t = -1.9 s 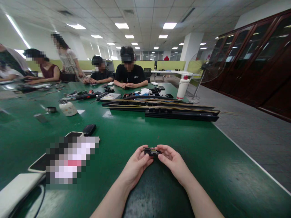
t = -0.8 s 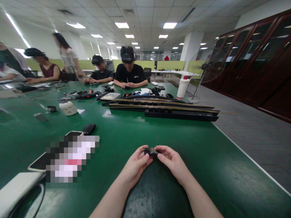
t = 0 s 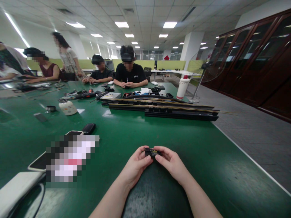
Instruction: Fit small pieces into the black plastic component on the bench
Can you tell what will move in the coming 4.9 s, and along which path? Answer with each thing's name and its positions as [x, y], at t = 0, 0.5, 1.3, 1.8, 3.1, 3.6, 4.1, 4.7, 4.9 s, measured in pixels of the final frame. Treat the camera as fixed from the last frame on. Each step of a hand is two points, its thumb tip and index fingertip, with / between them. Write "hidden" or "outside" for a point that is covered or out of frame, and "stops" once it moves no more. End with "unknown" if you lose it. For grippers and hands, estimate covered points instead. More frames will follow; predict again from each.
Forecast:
small green circuit board: [154, 151] [153, 153] [154, 152] [157, 149] [164, 144] stops
right hand: [155, 156]/[153, 149] [154, 157]/[153, 152] [155, 155]/[154, 149] [158, 152]/[158, 147] [166, 146]/[166, 143] stops

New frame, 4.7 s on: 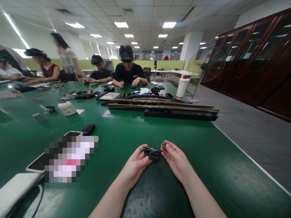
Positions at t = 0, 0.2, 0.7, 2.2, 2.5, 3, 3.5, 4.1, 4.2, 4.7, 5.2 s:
small green circuit board: [164, 144] [164, 144] [164, 144] [151, 151] [152, 151] stops
left hand: [150, 157]/[147, 145] [151, 157]/[147, 145] [150, 158]/[147, 145] [150, 156]/[147, 147] [148, 155]/[146, 146] [148, 152]/[145, 143] stops
right hand: [166, 144]/[165, 142] [166, 144]/[165, 142] [166, 145]/[165, 142] [154, 160]/[150, 155] [154, 160]/[151, 149] [155, 155]/[156, 145] [156, 156]/[156, 145] [158, 153]/[156, 145] stops

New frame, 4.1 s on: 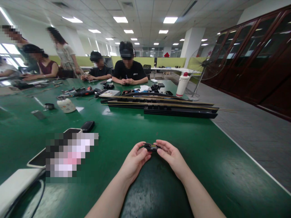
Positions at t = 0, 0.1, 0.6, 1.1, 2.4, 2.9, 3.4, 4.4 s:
small green circuit board: [153, 145] [153, 145] [153, 146] [152, 146] [154, 147] [153, 149] [156, 146] [169, 138]
right hand: [157, 149]/[156, 142] [157, 149]/[156, 142] [158, 149]/[156, 141] [158, 149]/[156, 142] [153, 154]/[152, 146] [153, 154]/[151, 148] [158, 148]/[157, 142] [170, 140]/[170, 136]

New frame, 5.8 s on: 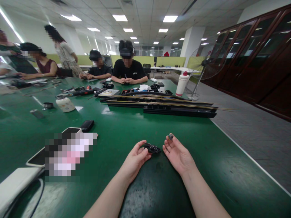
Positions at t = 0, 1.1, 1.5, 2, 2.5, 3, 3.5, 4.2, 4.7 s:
black plastic component: [152, 149] [152, 149] [152, 149] [151, 149] [151, 150] [151, 148] [149, 150] [146, 154] [146, 154]
small green circuit board: [170, 136] [169, 136] [161, 140] [152, 148] [152, 149] [154, 146] [152, 148] [148, 153] [148, 152]
left hand: [149, 148]/[146, 141] [150, 149]/[146, 141] [150, 149]/[147, 142] [150, 150]/[146, 141] [149, 150]/[146, 141] [145, 144]/[145, 141] [140, 140]/[148, 144] [141, 144]/[151, 145] [141, 144]/[149, 144]
right hand: [173, 137]/[172, 135] [172, 138]/[171, 135] [162, 142]/[162, 138] [154, 153]/[152, 148] [154, 155]/[152, 147] [155, 153]/[155, 142] [154, 153]/[155, 143] [151, 159]/[148, 150] [153, 157]/[149, 149]

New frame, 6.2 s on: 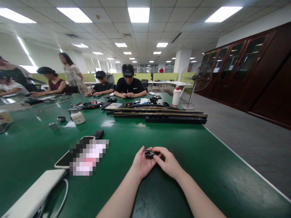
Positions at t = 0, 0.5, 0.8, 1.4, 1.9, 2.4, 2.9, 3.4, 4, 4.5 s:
small green circuit board: [152, 153] [152, 153] [153, 154] [153, 154] [154, 150] [160, 144] [163, 143] stops
right hand: [156, 157]/[152, 151] [155, 157]/[152, 152] [155, 157]/[152, 153] [155, 159]/[152, 154] [155, 152]/[155, 149] [161, 146]/[162, 142] [164, 144]/[163, 142] stops

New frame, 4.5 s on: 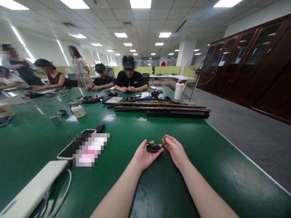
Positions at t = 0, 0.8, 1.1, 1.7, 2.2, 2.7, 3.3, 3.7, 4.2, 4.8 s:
small green circuit board: [164, 137] [154, 145] stops
right hand: [166, 138]/[165, 136] [157, 147]/[155, 143] [156, 153]/[153, 148] [157, 148]/[156, 143] stops

